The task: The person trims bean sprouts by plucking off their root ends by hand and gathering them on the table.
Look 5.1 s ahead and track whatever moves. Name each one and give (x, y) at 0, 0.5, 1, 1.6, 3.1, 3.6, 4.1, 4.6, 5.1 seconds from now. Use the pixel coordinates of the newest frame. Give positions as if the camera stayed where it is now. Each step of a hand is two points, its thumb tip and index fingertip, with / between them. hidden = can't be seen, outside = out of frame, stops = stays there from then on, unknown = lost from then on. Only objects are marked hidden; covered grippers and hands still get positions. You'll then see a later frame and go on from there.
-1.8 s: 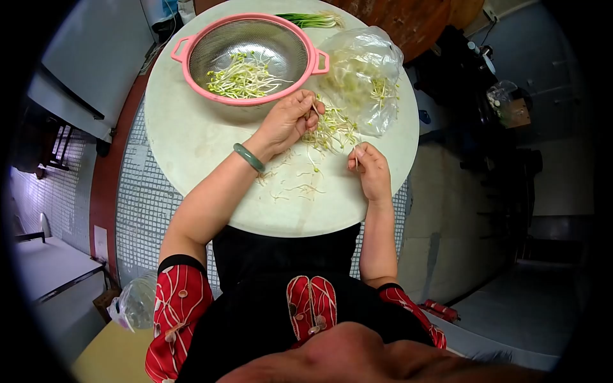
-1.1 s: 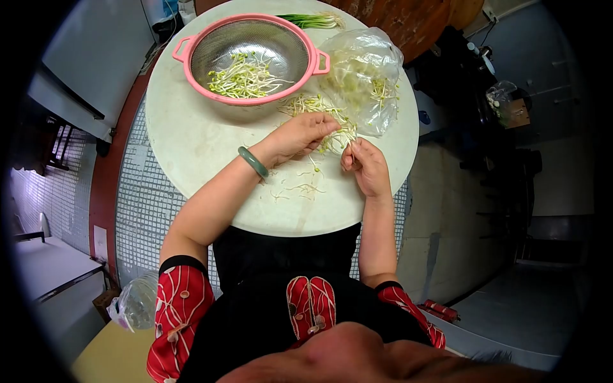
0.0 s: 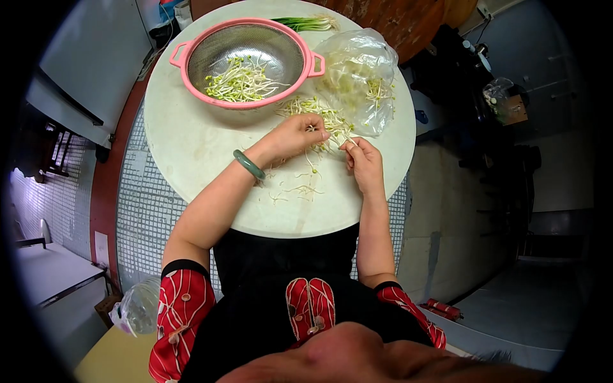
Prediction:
small bunch of bean sprouts: (318, 135) (325, 139) (326, 139) (324, 140) (297, 60) hidden hidden hidden hidden
small bunch of bean sprouts: hidden hidden hidden hidden hidden hidden (337, 116) (319, 119) (318, 116)
left hand: (328, 135)/(322, 138) (332, 131)/(331, 134) (331, 128)/(328, 131) (328, 137)/(329, 137) (298, 70)/(298, 61) (259, 72)/(255, 66) (332, 119)/(331, 112) (319, 115)/(319, 117) (318, 111)/(318, 112)
right hand: (348, 143)/(341, 147) (341, 136)/(330, 141) (348, 137)/(332, 139) (343, 142)/(342, 137) (321, 159)/(319, 154) (335, 117)/(337, 111) (342, 121)/(346, 117) (348, 118)/(350, 114) (331, 128)/(333, 122)

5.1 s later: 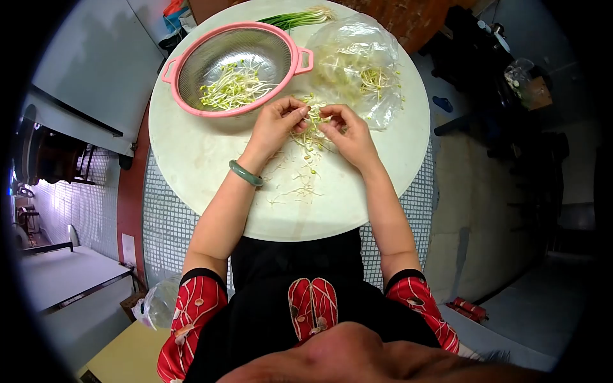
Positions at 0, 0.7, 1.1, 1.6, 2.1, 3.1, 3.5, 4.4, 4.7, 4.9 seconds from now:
small bunch of bean sprouts: (307, 115) (311, 129) (313, 129) (314, 129) (293, 116) (313, 123) (307, 135) (301, 119) stops
left hand: (305, 109)/(307, 110) (304, 111)/(315, 115) (314, 119)/(318, 120) (314, 121)/(316, 123) (292, 103)/(295, 103) (311, 119)/(312, 122) (314, 125)/(313, 129) (301, 108)/(304, 110) (309, 118)/(309, 112) (312, 123)/(310, 110)
right hand: (322, 126)/(325, 119) (334, 124)/(339, 118) (330, 123)/(335, 112) (328, 125)/(330, 120) (321, 152)/(320, 153) (323, 119)/(322, 118) (326, 125)/(329, 121) (310, 140)/(313, 137) (316, 135)/(317, 132) (318, 134)/(317, 130)

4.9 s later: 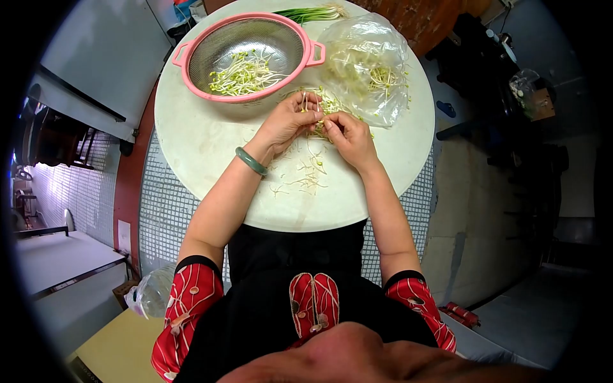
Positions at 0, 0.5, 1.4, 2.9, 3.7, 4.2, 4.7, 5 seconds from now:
left hand: (321, 113)/(321, 101) (319, 112)/(320, 99) (316, 108)/(317, 96) (320, 117)/(322, 98) (319, 116)/(319, 98) (316, 106)/(319, 89) (246, 78)/(247, 55) (278, 91)/(281, 74)
right hand: (327, 125)/(326, 122) (328, 124)/(327, 121) (327, 122)/(330, 119) (331, 121)/(333, 116) (331, 121)/(330, 117) (334, 122)/(338, 120) (320, 134)/(325, 130) (328, 126)/(332, 124)

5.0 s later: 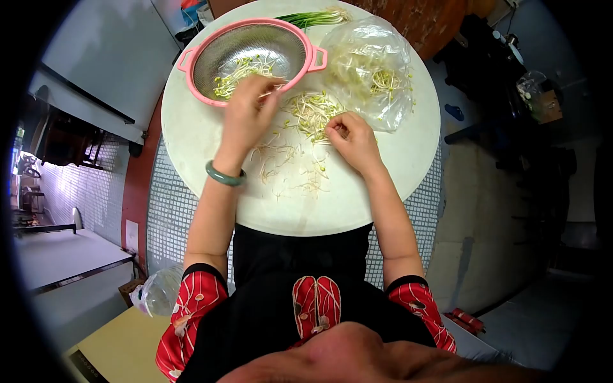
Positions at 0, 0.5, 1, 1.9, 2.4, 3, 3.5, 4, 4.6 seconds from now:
small bunch of bean sprouts: hidden hidden hidden hidden (330, 155) (348, 132) (364, 113) (366, 114) (353, 111)
left hand: (279, 97)/(281, 81) (312, 119)/(321, 104) (305, 117)/(304, 112) (314, 148)/(316, 143) (317, 151)/(316, 146) (308, 150)/(311, 139) (319, 131)/(320, 124) (318, 119)/(316, 117) (338, 133)/(340, 129)
right hand: (330, 131)/(333, 128) (336, 129)/(338, 125) (336, 130)/(335, 126) (353, 115)/(350, 117) (331, 145)/(327, 151) (334, 146)/(332, 148) (363, 116)/(358, 118) (360, 112)/(357, 114) (353, 114)/(350, 116)

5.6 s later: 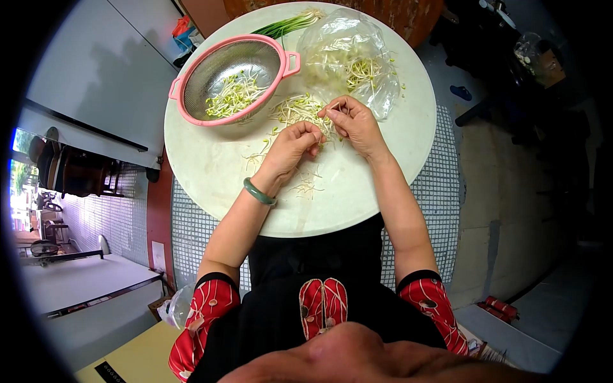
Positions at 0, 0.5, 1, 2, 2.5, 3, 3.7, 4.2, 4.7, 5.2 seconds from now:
small bunch of bean sprouts: (326, 112) (324, 113) (309, 122) (337, 119) (301, 114) (322, 117) (328, 97) (305, 115) (329, 120) (335, 95)
left hand: (322, 133)/(321, 134) (309, 123)/(308, 113) (299, 123)/(302, 118) (292, 137)/(289, 133) (287, 117)/(291, 118) (285, 120)/(285, 125) (289, 122)/(289, 125) (294, 115)/(301, 111) (289, 131)/(287, 137) (296, 124)/(294, 118)
right hand: (328, 112)/(328, 110) (327, 113)/(326, 110) (316, 123)/(311, 120) (333, 106)/(325, 107) (306, 110)/(302, 115) (318, 103)/(314, 110) (323, 101)/(318, 100) (306, 119)/(304, 125) (325, 104)/(321, 108) (330, 96)/(329, 100)

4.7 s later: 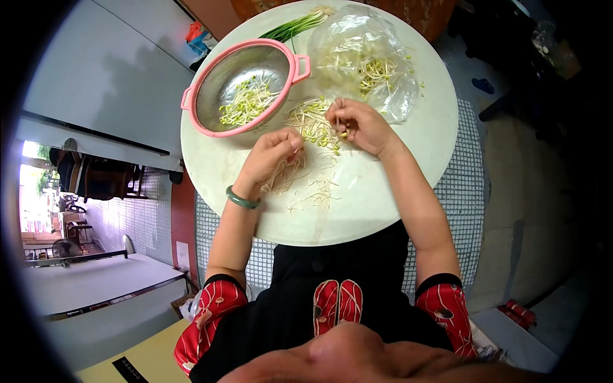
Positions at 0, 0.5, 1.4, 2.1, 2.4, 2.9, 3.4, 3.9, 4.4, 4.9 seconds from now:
small bunch of bean sprouts: (341, 127) (346, 101) (322, 117) (348, 109) (343, 102) (340, 105) (330, 109) (355, 106) (367, 102) (343, 106)
left hand: (300, 141)/(299, 146) (308, 132)/(305, 126) (309, 117)/(313, 119) (302, 153)/(298, 155) (313, 123)/(314, 113) (316, 116)/(321, 118) (317, 112)/(319, 110) (305, 154)/(293, 159) (315, 118)/(315, 114) (326, 118)/(329, 118)
right hand: (337, 111)/(332, 116) (341, 101)/(341, 106) (321, 121)/(323, 124) (348, 102)/(342, 102) (341, 101)/(338, 107) (333, 106)/(327, 108) (325, 114)/(325, 119) (355, 95)/(352, 100) (366, 85)/(362, 90) (331, 108)/(326, 107)

